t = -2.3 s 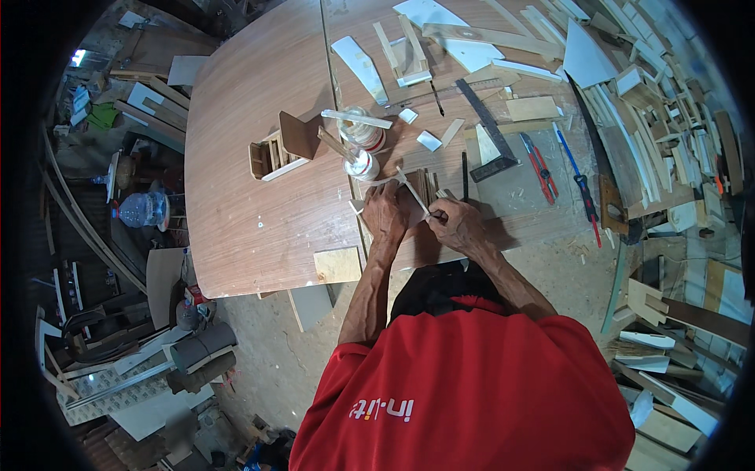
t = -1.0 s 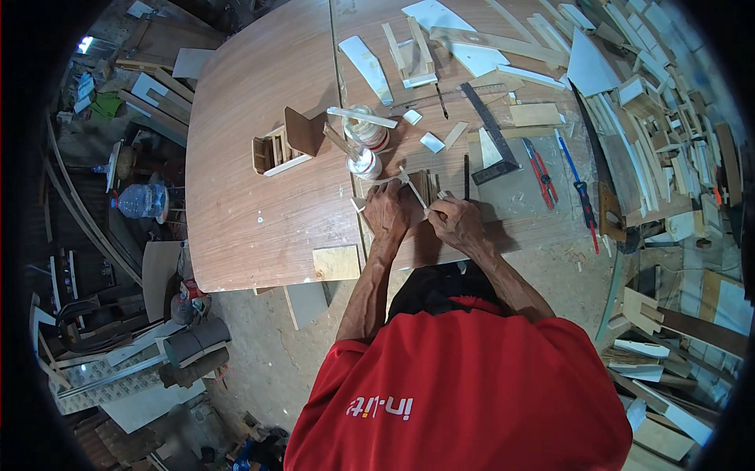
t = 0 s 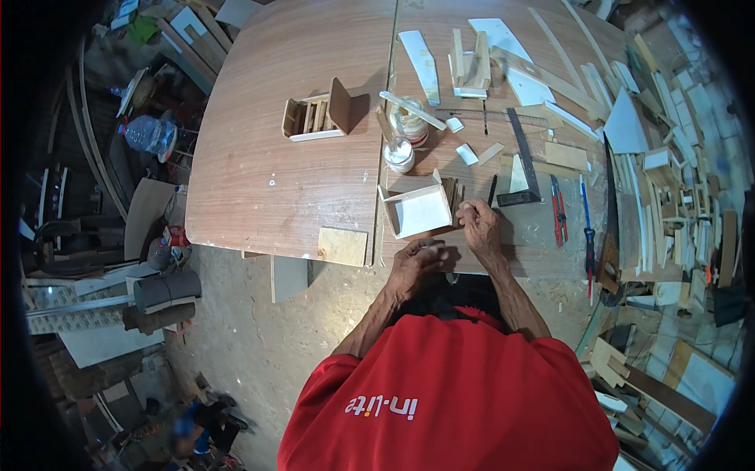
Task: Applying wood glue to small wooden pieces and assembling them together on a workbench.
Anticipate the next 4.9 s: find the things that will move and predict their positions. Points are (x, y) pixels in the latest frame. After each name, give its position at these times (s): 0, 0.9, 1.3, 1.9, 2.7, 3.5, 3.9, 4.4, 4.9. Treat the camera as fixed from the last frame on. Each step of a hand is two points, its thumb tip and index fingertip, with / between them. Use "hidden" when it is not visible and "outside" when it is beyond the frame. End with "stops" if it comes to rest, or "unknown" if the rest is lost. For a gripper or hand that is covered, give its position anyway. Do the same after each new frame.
left hand: (433, 247)/(437, 241) (416, 233)/(424, 231) (413, 234)/(422, 232) (412, 234)/(414, 225) (413, 231)/(416, 226) (416, 230)/(421, 227) stops
right hand: (467, 205)/(464, 207) (473, 204)/(473, 218) (475, 206)/(474, 214) (491, 205)/(486, 217) (518, 202)/(519, 201) (505, 182)/(517, 173) (511, 183)/(518, 169) (504, 188)/(514, 176) (512, 176)/(516, 166)

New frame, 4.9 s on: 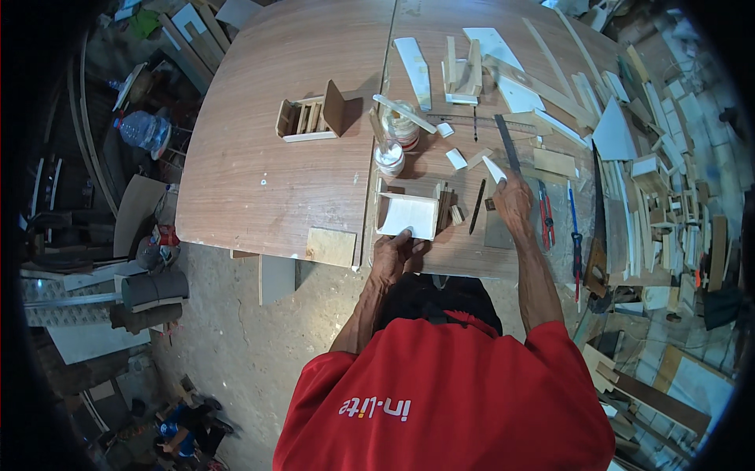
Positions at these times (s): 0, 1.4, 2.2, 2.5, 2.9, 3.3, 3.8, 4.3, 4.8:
small wooden box assembly with white panel: (408, 212) (403, 211) (403, 212) (407, 213) (405, 211) (400, 213) (395, 209) (360, 213) (314, 191)
white triangular wood piece: (494, 171) (390, 196) (392, 195) (408, 181) (483, 184) stops
left hand: (404, 231)/(411, 229) (408, 229)/(416, 229) (408, 230)/(414, 226) (406, 231)/(411, 227) (405, 232)/(409, 230) (396, 233)/(398, 228) (391, 228)/(390, 222) (360, 228)/(359, 223) (314, 206)/(315, 201)
right hand: (500, 181)/(504, 171) (413, 193)/(402, 183) (417, 192)/(403, 182) (430, 185)/(422, 174) (491, 189)/(493, 178) (550, 202)/(551, 195) (558, 182)/(557, 173) (547, 189)/(544, 180) (549, 207)/(548, 199)

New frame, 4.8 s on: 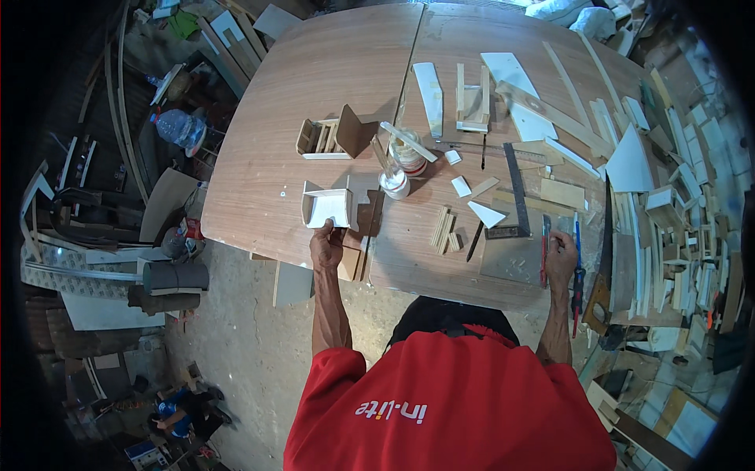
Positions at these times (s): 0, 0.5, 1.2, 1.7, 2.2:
small wooden box assembly with white panel: (328, 206) (335, 191) stops
left hand: (327, 220)/(328, 216) (335, 206)/(338, 204) (349, 226)/(342, 218) (484, 268)/(489, 262) (510, 274)/(514, 260)
right hand: (554, 240)/(554, 232) (564, 247)/(566, 238) (567, 277)/(569, 267) (556, 277)/(564, 267) (538, 271)/(554, 264)

